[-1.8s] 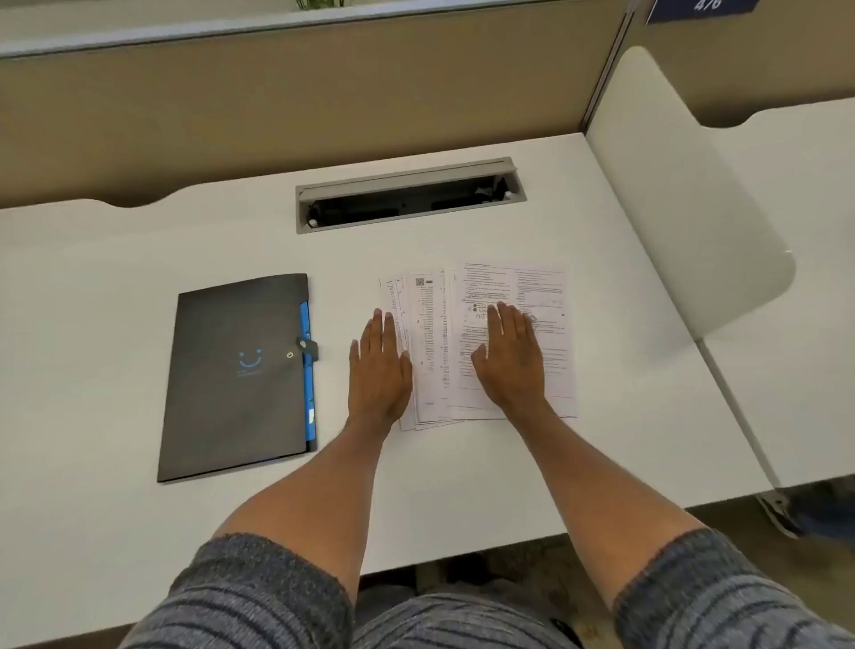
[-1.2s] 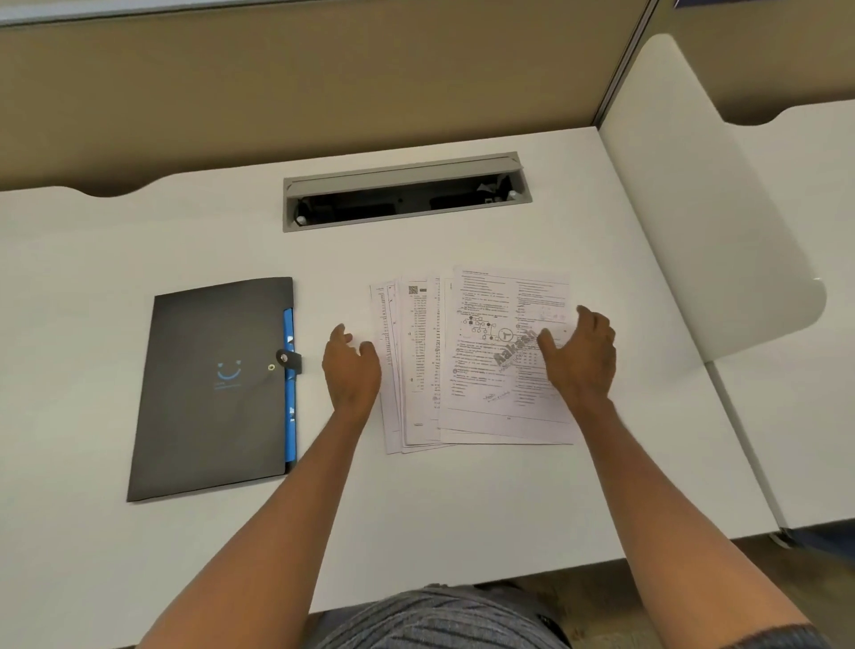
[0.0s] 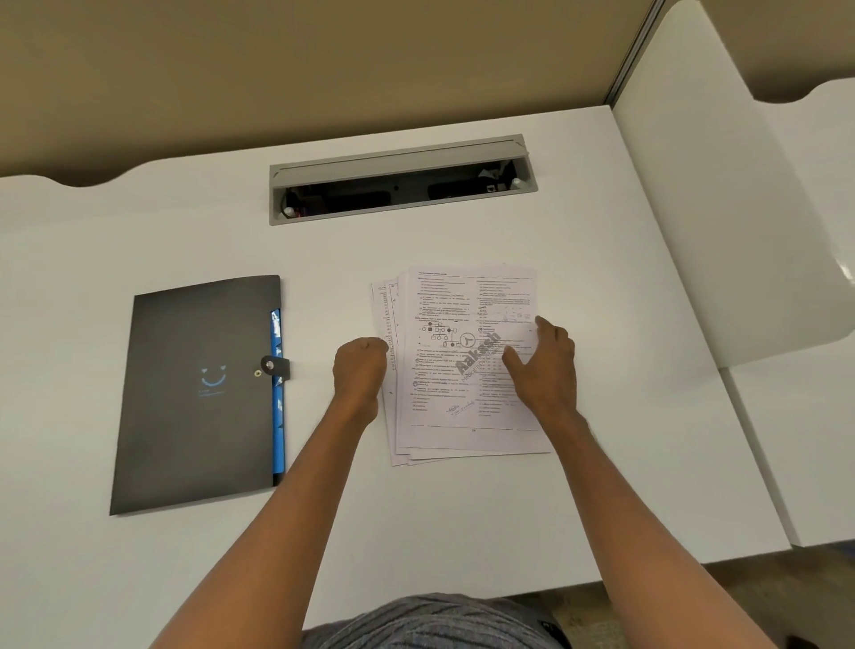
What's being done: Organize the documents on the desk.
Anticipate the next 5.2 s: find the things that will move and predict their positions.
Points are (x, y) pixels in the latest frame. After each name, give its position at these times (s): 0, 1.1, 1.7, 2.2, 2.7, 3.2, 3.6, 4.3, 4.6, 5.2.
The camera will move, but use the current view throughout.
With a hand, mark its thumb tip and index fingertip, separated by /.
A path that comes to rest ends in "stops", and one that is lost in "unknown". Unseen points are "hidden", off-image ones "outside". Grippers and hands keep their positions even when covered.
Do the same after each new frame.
stack of printed papers: (465, 364) (455, 356) (445, 340) (449, 271) (453, 290) (409, 255) (406, 235) (450, 301) stops
left hand: (382, 352)/(381, 347) (406, 330)/(401, 326) (402, 320)/(401, 297) (414, 274)/(405, 242) (421, 302)/(412, 274) (392, 291)/(378, 259) (405, 287)/(380, 250) (354, 301)/(367, 285) (389, 314)/(390, 288) (400, 320)/(384, 289)
right hand: (507, 350)/(539, 321) (500, 338)/(519, 313) (495, 318)/(515, 295) (484, 284)/(484, 264) (477, 307)/(487, 277) (504, 307)/(497, 293) (462, 302)/(473, 268) (520, 306)/(518, 284) (517, 305)/(518, 292) (506, 323)/(519, 294)

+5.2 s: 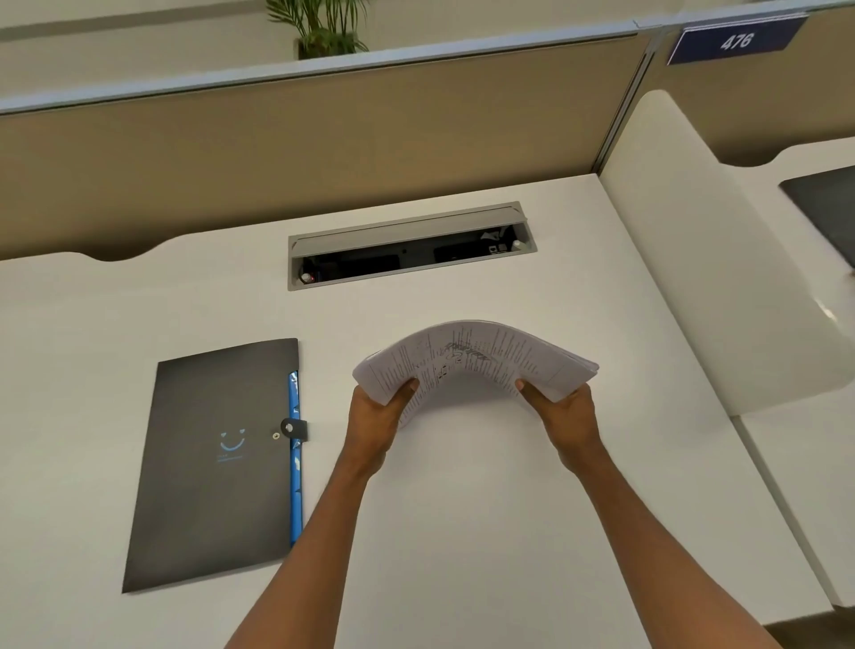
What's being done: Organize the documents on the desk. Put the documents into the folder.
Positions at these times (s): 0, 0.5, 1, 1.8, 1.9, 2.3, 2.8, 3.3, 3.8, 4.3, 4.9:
stack of printed papers: (469, 357) (474, 357) (456, 372) (437, 380) (426, 391) (383, 434) (357, 427) (370, 435) (363, 433) (336, 411) (348, 368)
black expanding folder with blue pockets: (219, 459) (219, 459) (219, 459) (219, 459) (219, 459) (219, 459) (219, 459) (219, 459) (205, 460) (200, 441) (241, 409)
left hand: (417, 380)/(401, 351) (417, 375)/(403, 346) (395, 365)/(398, 360) (346, 379)/(360, 352) (366, 405)/(375, 386) (335, 442)/(335, 423) (236, 433)/(232, 418) (294, 453)/(225, 429) (264, 451)/(253, 452) (182, 427)/(202, 415) (237, 416)/(195, 377)
right hand: (518, 380)/(530, 352) (523, 375)/(529, 355) (546, 338)/(582, 289) (476, 374)/(474, 362) (462, 389)/(461, 378) (414, 428)/(414, 416) (386, 424)/(392, 411) (396, 435)/(404, 420) (389, 434)/(400, 418) (374, 405)/(381, 393) (392, 349)/(395, 335)

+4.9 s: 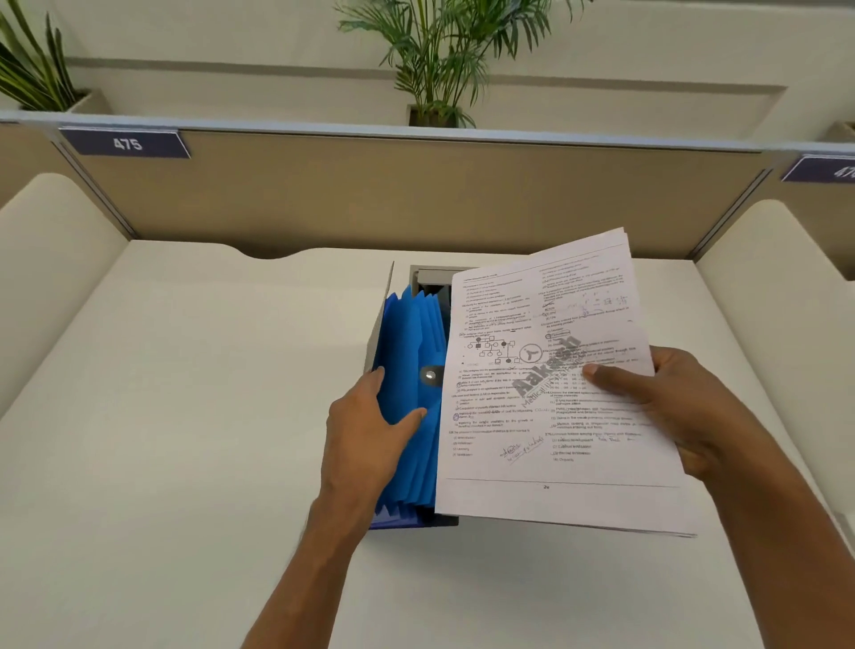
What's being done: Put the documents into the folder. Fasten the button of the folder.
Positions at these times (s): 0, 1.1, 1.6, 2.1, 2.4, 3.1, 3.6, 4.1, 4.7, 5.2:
stack of printed papers: (552, 379) (502, 375) (483, 367) (470, 372) (448, 389) (448, 398) (449, 398) (449, 398) hidden hidden
black expanding folder with blue pockets: (407, 401) (405, 409) (441, 418) (448, 419) (457, 414) (463, 412) (460, 411) (468, 410) (458, 430) (475, 458)
left hand: (416, 405)/(379, 365) (370, 408)/(383, 364) (398, 414)/(410, 364) (404, 414)/(416, 363) (412, 415)/(422, 364) (414, 411)/(424, 367) (417, 403)/(419, 362) (419, 398)/(420, 350) (506, 438)/(479, 395) (509, 486)/(508, 436)
right hand: (587, 371)/(583, 360) (526, 354)/(526, 345) (504, 339)/(510, 332) (489, 336)/(490, 321) (459, 374)/(458, 364) (454, 385)/(454, 380) (458, 360)/(471, 346) (526, 354)/(521, 353) (540, 401)/(513, 398) (563, 443)/(548, 442)

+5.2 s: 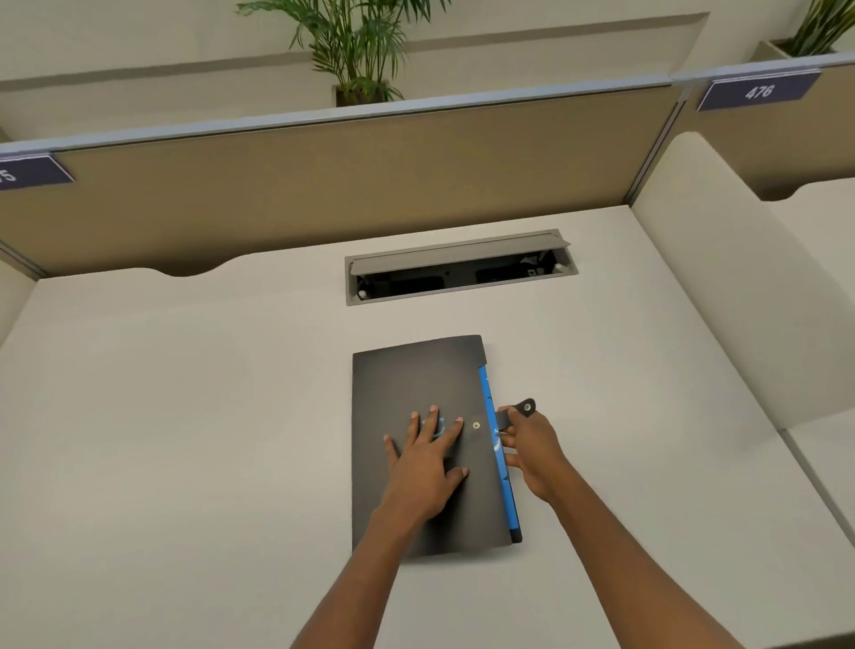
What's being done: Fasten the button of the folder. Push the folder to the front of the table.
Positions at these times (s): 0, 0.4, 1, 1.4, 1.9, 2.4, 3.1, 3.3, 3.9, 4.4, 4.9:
black expanding folder with blue pockets: (427, 444) (439, 447) (440, 446) (440, 446) (440, 447) (441, 447) (439, 450) (438, 451) (428, 450) (333, 413) (271, 348)
left hand: (463, 465)/(458, 415) (475, 474)/(467, 423) (479, 478)/(468, 425) (479, 478)/(468, 425) (479, 477)/(468, 425) (473, 472)/(457, 421) (396, 462)/(359, 471) (401, 460)/(371, 465) (383, 457)/(353, 455) (281, 424)/(252, 425) (229, 359)/(206, 362)
right hand: (513, 413)/(499, 414) (523, 419)/(517, 416) (494, 438)/(493, 428) (491, 438)/(491, 430) (494, 429)/(492, 436) (493, 433)/(497, 426) (474, 456)/(518, 426) (477, 462)/(513, 431) (470, 460)/(496, 423) (373, 420)/(397, 385) (314, 354)/(334, 324)

